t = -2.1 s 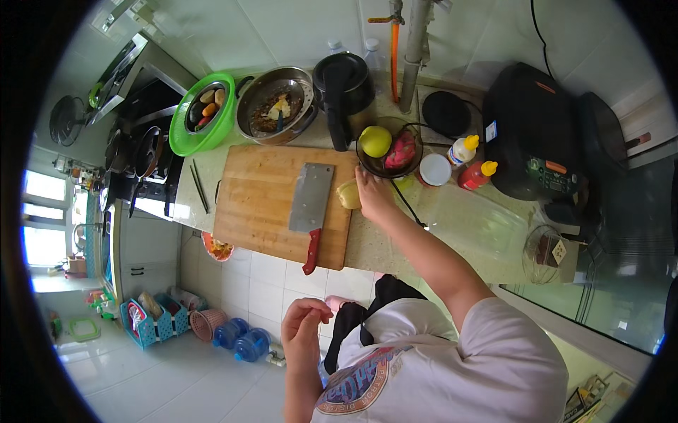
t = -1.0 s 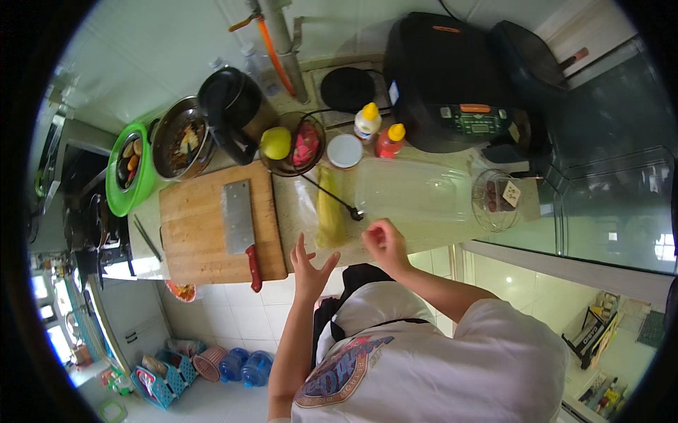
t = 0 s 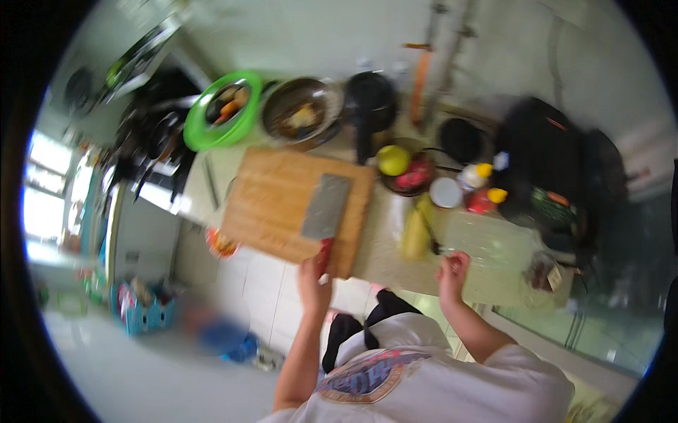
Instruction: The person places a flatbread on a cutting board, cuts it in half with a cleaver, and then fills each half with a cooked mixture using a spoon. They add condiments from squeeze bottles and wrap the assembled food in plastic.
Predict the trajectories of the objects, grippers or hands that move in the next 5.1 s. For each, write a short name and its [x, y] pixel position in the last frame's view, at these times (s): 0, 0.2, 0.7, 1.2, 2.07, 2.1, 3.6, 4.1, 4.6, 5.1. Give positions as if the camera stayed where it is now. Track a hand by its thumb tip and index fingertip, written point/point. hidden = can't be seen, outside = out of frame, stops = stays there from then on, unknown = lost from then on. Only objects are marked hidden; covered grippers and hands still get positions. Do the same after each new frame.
round flatbread: hidden hidden hidden hidden [555, 229] [554, 228] [597, 237] [421, 207] [282, 203] [273, 203]
small clear plastic bag: [397, 217] [397, 217] [397, 217] [397, 217] [397, 217] [397, 217] [397, 217] [384, 202] [272, 208] [275, 188]
left hand: [327, 272]/[320, 258] [321, 261]/[315, 249] [319, 215]/[311, 201] [276, 183]/[273, 170] [399, 200]/[391, 178] [408, 203]/[400, 181] [371, 230]/[366, 222] [391, 208]/[385, 212] [269, 208]/[260, 199] [252, 197]/[248, 185]
right hand: [443, 258]/[453, 254] [466, 243]/[478, 240] [489, 265]/[498, 263] [482, 271]/[493, 272] [562, 232]/[564, 220] [561, 232]/[563, 220] [612, 242]/[620, 231] [435, 215]/[444, 202] [287, 199]/[295, 186] [273, 198]/[284, 196]

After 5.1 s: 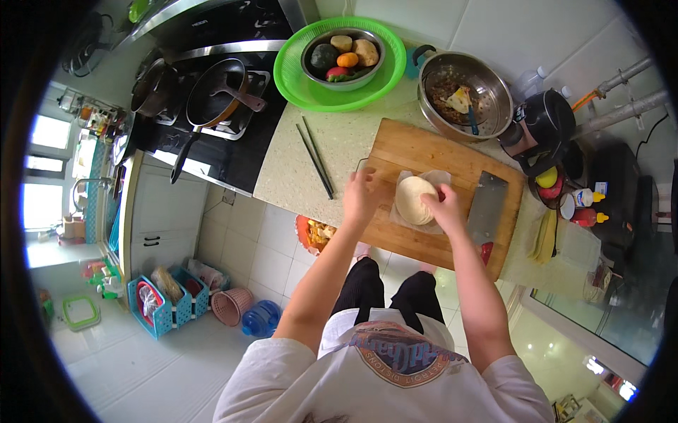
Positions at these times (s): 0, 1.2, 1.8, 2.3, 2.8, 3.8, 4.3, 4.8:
red-handled cleaver: [486, 214] [486, 214] [479, 221] [467, 229] [448, 228] [441, 220] stops
left hand: [379, 189]/[373, 173] [410, 222]/[415, 188] [411, 219]/[409, 176] [399, 218]/[409, 178] [401, 217]/[414, 182] [397, 217]/[413, 182] [398, 218]/[414, 177] [399, 218]/[415, 174]
right hand: [423, 196]/[427, 191] [463, 263]/[491, 243] [478, 255]/[480, 256] [461, 270]/[465, 269] [446, 259]/[444, 269] [442, 248]/[438, 257] [438, 254]/[436, 264] [437, 247]/[433, 257]

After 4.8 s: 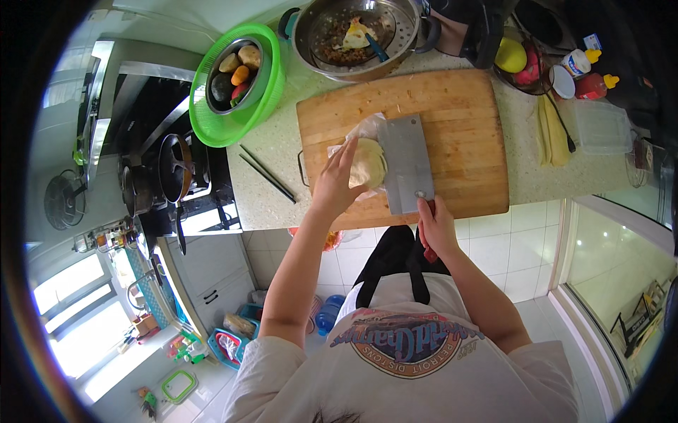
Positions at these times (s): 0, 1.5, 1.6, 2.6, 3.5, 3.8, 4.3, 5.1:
red-handled cleaver: [408, 171] [403, 170] [402, 171] [404, 171] [401, 173] [395, 168] [391, 171] [401, 169]
left hand: [366, 188]/[355, 137] [364, 189]/[360, 146] [360, 188]/[357, 147] [330, 173]/[331, 150] [352, 181]/[353, 151] [352, 181]/[353, 151] [352, 183]/[352, 148] [358, 189]/[368, 160]
right hand: [420, 201]/[423, 211] [415, 197]/[422, 210] [415, 198]/[422, 211] [417, 196]/[424, 210] [408, 200]/[414, 216] [397, 196]/[405, 211] [389, 201]/[400, 215] [407, 196]/[419, 209]

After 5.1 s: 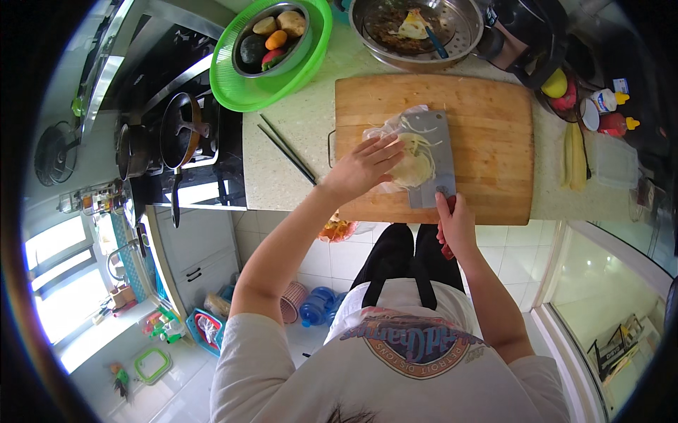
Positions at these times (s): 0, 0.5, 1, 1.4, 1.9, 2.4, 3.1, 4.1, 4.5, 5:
white paper towel: hidden hidden hidden hidden hidden hidden hidden [383, 139] [352, 146] [366, 144]
left hand: [389, 180]/[406, 151] [386, 178]/[408, 151] [335, 145]/[332, 138] [287, 180]/[292, 183] outside [328, 378]/[343, 377] [353, 70]/[346, 50] [397, 169]/[387, 140] [377, 174]/[371, 146] [389, 186]/[383, 153]
right hand: [437, 195]/[445, 210] [426, 199]/[434, 213] [434, 196]/[439, 211] [441, 189]/[446, 203] [447, 182]/[452, 195] [443, 187]/[447, 202] [435, 196]/[442, 209] [434, 196]/[443, 210] stops

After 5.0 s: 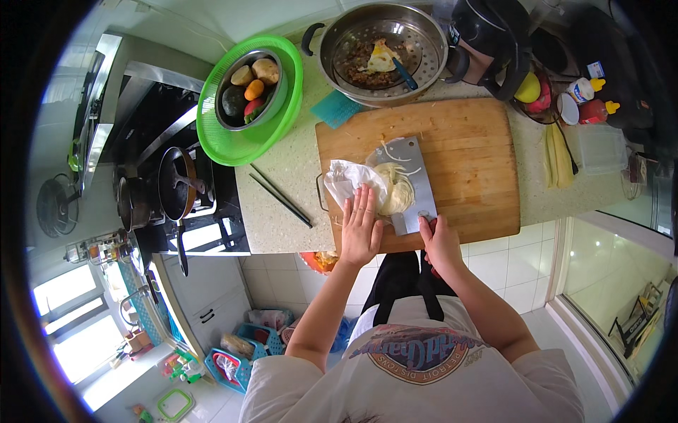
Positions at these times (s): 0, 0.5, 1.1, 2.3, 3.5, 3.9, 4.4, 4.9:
red-handled cleaver: [411, 192] [409, 196] [406, 194] [425, 201] [457, 188] [427, 190] [442, 181] [484, 167]
round flatbread: [390, 189] [391, 188] [387, 185] [407, 181] [390, 176] [385, 178] stops
white paper towel: [353, 182] [352, 183] [350, 183] [345, 188] [327, 199] stops
left hand: [379, 220]/[370, 189] [382, 218]/[370, 188] [381, 216]/[370, 187] [372, 214]/[363, 190] [361, 195]/[359, 171] [358, 191]/[350, 174] [360, 192]/[340, 171] [360, 199]/[342, 179]
right hand: [419, 220]/[431, 231] [414, 224]/[426, 232] [410, 222]/[423, 230] [436, 222]/[446, 235] [470, 220]/[478, 228] [452, 226]/[461, 221] [464, 219]/[477, 222] [493, 202]/[507, 199]

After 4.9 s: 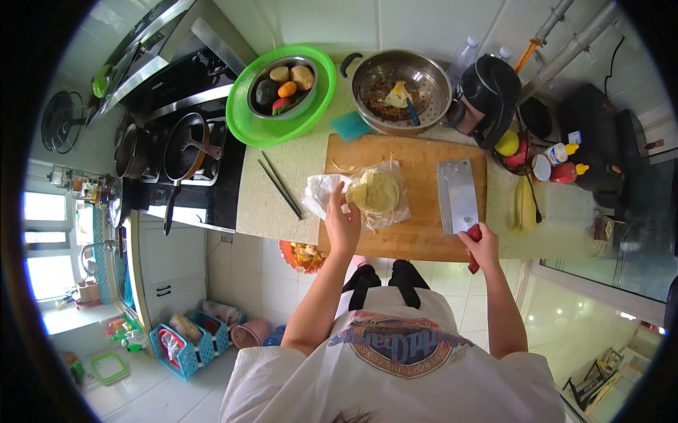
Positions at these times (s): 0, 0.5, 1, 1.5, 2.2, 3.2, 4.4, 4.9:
blue-handled spoon: [411, 110] [411, 110] [411, 110] [411, 106] [416, 82] [453, 128] [478, 140] [490, 170]
glass plate of filling and fried egg: [394, 99] [394, 99] [394, 99] [394, 99] [394, 99] [397, 99] [402, 90] [432, 185]
left hand: [351, 205]/[342, 184] [349, 205]/[341, 188] [350, 207]/[344, 190] [352, 204]/[348, 191] [354, 207]/[350, 192] [370, 97]/[368, 98] [359, 84]/[356, 85] [387, 184]/[383, 183]
right hand: [461, 234]/[474, 234] [400, 215]/[397, 197] [386, 211]/[380, 196] [417, 115]/[423, 109] [429, 87]/[431, 83] [475, 148]/[464, 150] [500, 164]/[489, 162] [512, 191]/[500, 186]

